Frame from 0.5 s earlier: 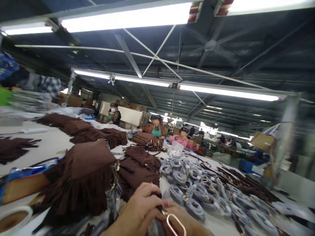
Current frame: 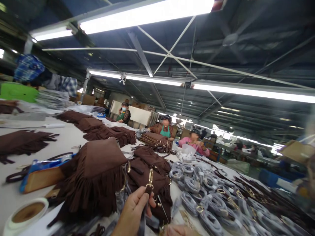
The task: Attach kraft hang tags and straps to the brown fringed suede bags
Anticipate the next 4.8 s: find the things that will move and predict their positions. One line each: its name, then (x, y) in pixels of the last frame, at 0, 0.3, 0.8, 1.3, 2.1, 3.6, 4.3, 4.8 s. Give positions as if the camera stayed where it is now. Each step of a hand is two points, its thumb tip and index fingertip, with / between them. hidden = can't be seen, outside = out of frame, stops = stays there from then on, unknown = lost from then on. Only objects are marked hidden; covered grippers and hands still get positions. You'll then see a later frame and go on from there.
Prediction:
plastic-wrapped strap with gold clasp: (146, 203) (151, 205) (161, 218) (161, 225) outside (107, 235) stops
left hand: (151, 191)/(154, 200) (154, 196)/(156, 209) (161, 217)/(168, 215) (158, 229)/(167, 208) outside outside outside outside

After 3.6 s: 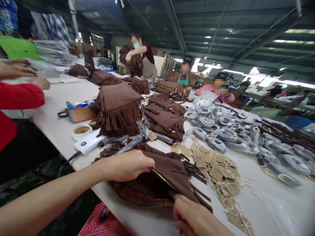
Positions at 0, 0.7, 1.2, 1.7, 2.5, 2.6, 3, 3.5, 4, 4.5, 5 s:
brown fringed suede bag: (155, 176) (151, 170) (154, 166) (157, 165) (158, 164) (159, 163) (159, 163) (158, 164) (157, 164) (156, 164) (152, 151)
left hand: (147, 170)/(148, 178) (126, 168)/(129, 173) (130, 161)/(134, 160) (132, 159)/(135, 157) (132, 159)/(137, 156) (132, 159)/(138, 154) (133, 158)/(137, 154) (132, 158)/(137, 151) (129, 161)/(131, 165) (129, 157)/(130, 164) unknown

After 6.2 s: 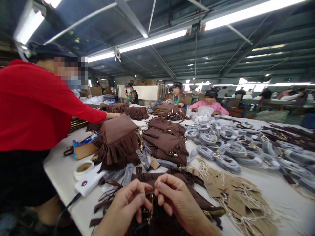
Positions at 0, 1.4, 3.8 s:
brown fringed suede bag: (157, 203) (157, 203) (154, 195)
left hand: (152, 194)/(147, 202) (150, 192)/(149, 200) (145, 225)/(155, 230)
right hand: (156, 183)/(156, 190) (151, 194)/(151, 206) outside/(192, 208)

